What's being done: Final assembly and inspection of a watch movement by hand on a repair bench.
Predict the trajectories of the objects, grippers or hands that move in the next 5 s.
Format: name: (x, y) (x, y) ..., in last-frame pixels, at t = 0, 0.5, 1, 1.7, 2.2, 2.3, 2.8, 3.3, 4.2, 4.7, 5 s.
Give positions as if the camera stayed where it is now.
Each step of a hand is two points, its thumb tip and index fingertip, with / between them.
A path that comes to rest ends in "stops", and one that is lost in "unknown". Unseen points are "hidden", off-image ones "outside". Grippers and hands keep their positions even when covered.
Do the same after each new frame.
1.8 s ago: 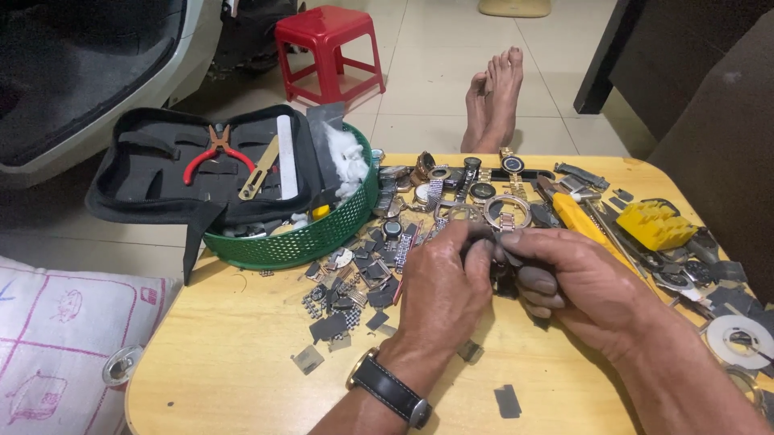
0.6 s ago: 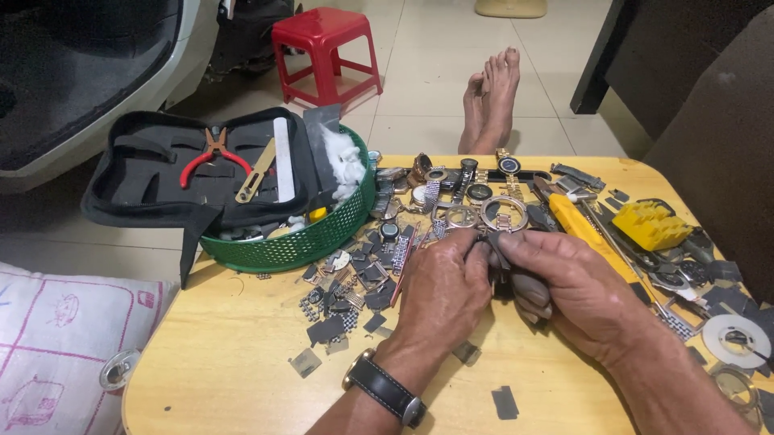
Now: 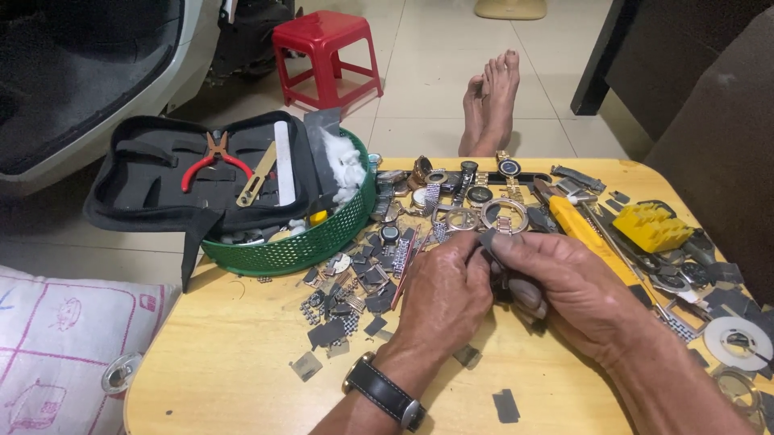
small dark sandpaper piece: (487, 239) (490, 256) (487, 252) (486, 232) (484, 246) (485, 240) (482, 239) (487, 254) (484, 247) (483, 235) (505, 233)
left hand: (482, 256)/(494, 259) (477, 253)/(487, 266) (477, 252)/(482, 266) (481, 253)/(487, 262) (479, 253)/(485, 270) (481, 253)/(485, 268) (480, 251)/(485, 263) (477, 254)/(481, 269) (480, 252)/(486, 267) (483, 255)/(494, 262) (482, 256)/(489, 271)
right hand: (507, 249)/(494, 264) (506, 264)/(495, 262) (504, 262)/(496, 265) (499, 234)/(490, 268) (499, 256)/(487, 270) (500, 250)/(487, 268) (496, 250)/(489, 271) (494, 266)/(491, 274) (495, 257)/(496, 270) (494, 228)/(497, 267) (515, 229)/(506, 250)

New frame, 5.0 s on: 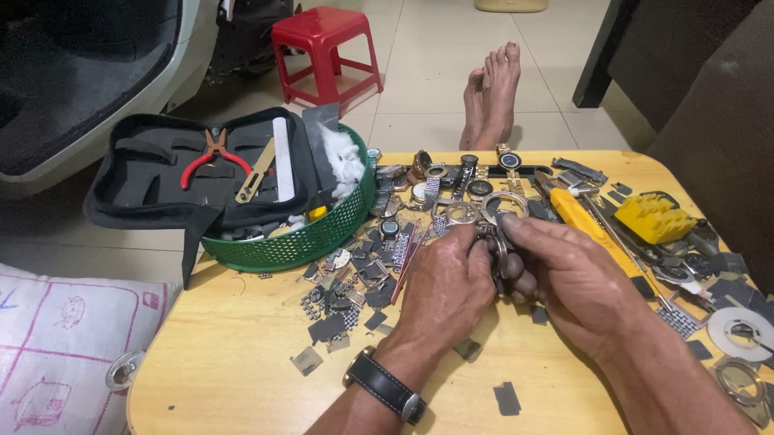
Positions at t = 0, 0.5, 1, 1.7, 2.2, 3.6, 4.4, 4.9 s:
metal watch case: (499, 255) (495, 257) (495, 256) (494, 259) (500, 262) (520, 267) (507, 268) (510, 267)
left hand: (482, 250)/(488, 265) (479, 249)/(486, 256) (478, 246)/(486, 254) (480, 249)/(487, 256) (484, 254)/(487, 265) (500, 263)/(516, 271) (495, 263)/(504, 275) (483, 267)/(501, 272)
right hand: (514, 222)/(506, 244) (517, 239)/(495, 221) (500, 226)/(501, 248) (506, 243)/(496, 239) (511, 243)/(502, 218) (523, 231)/(508, 225) (519, 247)/(500, 227) (522, 241)/(503, 222)

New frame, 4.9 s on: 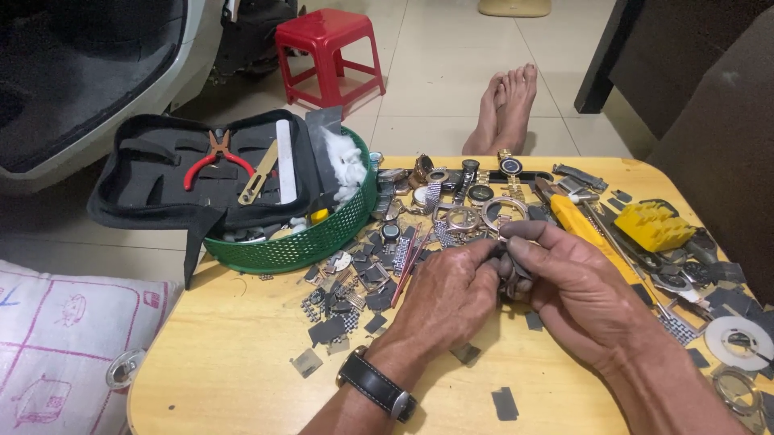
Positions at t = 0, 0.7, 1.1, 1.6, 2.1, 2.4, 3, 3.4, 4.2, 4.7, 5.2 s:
metal watch case: (510, 271) (505, 269) (505, 268) (507, 267) (502, 266) (506, 267) (501, 265) (504, 267) (504, 267) (505, 258) (496, 264)
small dark sandpaper piece: hidden hidden hidden hidden (515, 254) hidden hidden hidden hidden (526, 238) (515, 248)
left hand: (483, 270)/(501, 276) (486, 262)/(499, 264) (483, 266)/(505, 268) (486, 259)/(504, 268) (480, 259)/(493, 272) (479, 263)/(494, 275) (476, 260)/(493, 270) (481, 259)/(490, 276) (483, 262)/(490, 276) (485, 256)/(501, 260) (472, 261)/(491, 271)
right hand: (522, 245)/(503, 226) (520, 249)/(505, 230) (518, 241)/(502, 229) (525, 236)/(509, 230) (528, 240)/(516, 224) (523, 247)/(514, 227) (522, 250)/(513, 218) (520, 242)/(524, 223) (517, 238)/(524, 230) (541, 227)/(530, 209) (511, 258)/(506, 223)

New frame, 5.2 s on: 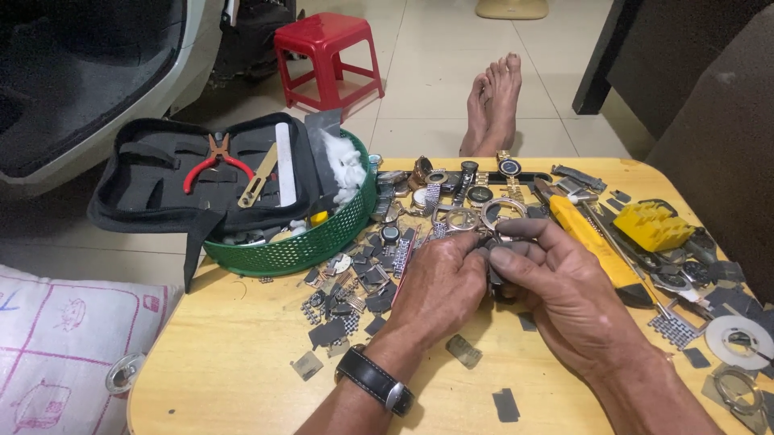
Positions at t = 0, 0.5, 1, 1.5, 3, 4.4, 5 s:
metal watch case: (493, 265) (503, 268) (503, 270) (500, 268) (499, 253) (512, 248) (515, 248)
small dark sandpaper piece: (513, 248) hidden hidden hidden (518, 240) (518, 230) (519, 227)
left hand: (470, 261)/(489, 271) (484, 255)/(499, 258) (484, 254)/(494, 272) (482, 256)/(491, 277) (479, 250)/(488, 263) (498, 263)/(501, 289) (496, 266)/(506, 273)
right hand: (508, 258)/(504, 223) (515, 245)/(509, 228) (512, 250)/(511, 230) (512, 255)/(501, 225) (540, 228)/(527, 209) (527, 232)/(525, 224) (536, 223)/(523, 227)

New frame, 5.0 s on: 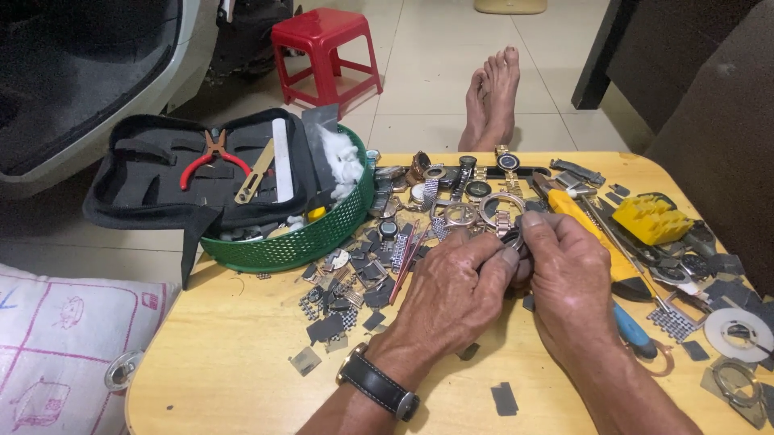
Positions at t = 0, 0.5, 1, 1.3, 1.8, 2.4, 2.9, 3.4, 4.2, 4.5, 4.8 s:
metal watch case: (516, 244) (513, 244) (510, 251) (511, 248) (515, 247) (504, 240) (501, 235) (503, 243) (510, 252) stops
small dark sandpaper piece: (520, 224) (513, 225) (505, 235) (511, 232) (517, 235) (521, 237) (507, 246) (507, 253) (511, 239) (522, 227) (516, 227)
left hand: (497, 262)/(507, 270) (496, 262)/(512, 271) (507, 254)/(497, 287) (505, 260)/(498, 289) (506, 259)/(504, 283) (497, 245)/(495, 269) (487, 258)/(501, 274) (487, 263)/(501, 273) (492, 265)/(500, 284) (500, 266)/(503, 283) (495, 263)/(498, 288)
right hand: (537, 219)/(524, 224) (522, 218)/(516, 222) (520, 237)/(528, 205) (524, 237)/(529, 206) (528, 234)/(535, 208) (533, 240)/(534, 212) (517, 238)/(519, 225) (515, 245)/(522, 221) (521, 230)/(510, 227) (527, 215)/(524, 216) (521, 219)/(522, 211)

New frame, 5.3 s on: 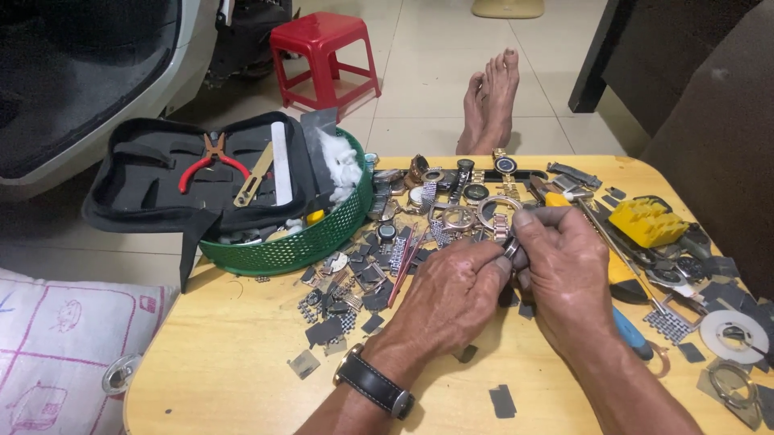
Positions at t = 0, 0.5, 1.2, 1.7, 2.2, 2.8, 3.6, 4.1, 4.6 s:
left hand: (493, 261)/(494, 291) (499, 272)/(504, 292) (500, 270)/(508, 292) (500, 268)/(504, 293) (498, 264)/(504, 287) (497, 261)/(509, 281) (497, 265)/(504, 286) (494, 255)/(507, 272) (501, 248)/(506, 277)
right hand: (521, 222)/(526, 212) (531, 213)/(537, 211) (527, 212)/(533, 213) (528, 220)/(518, 236) (532, 229)/(513, 236) (530, 228)/(509, 231) (522, 224)/(513, 235) stops

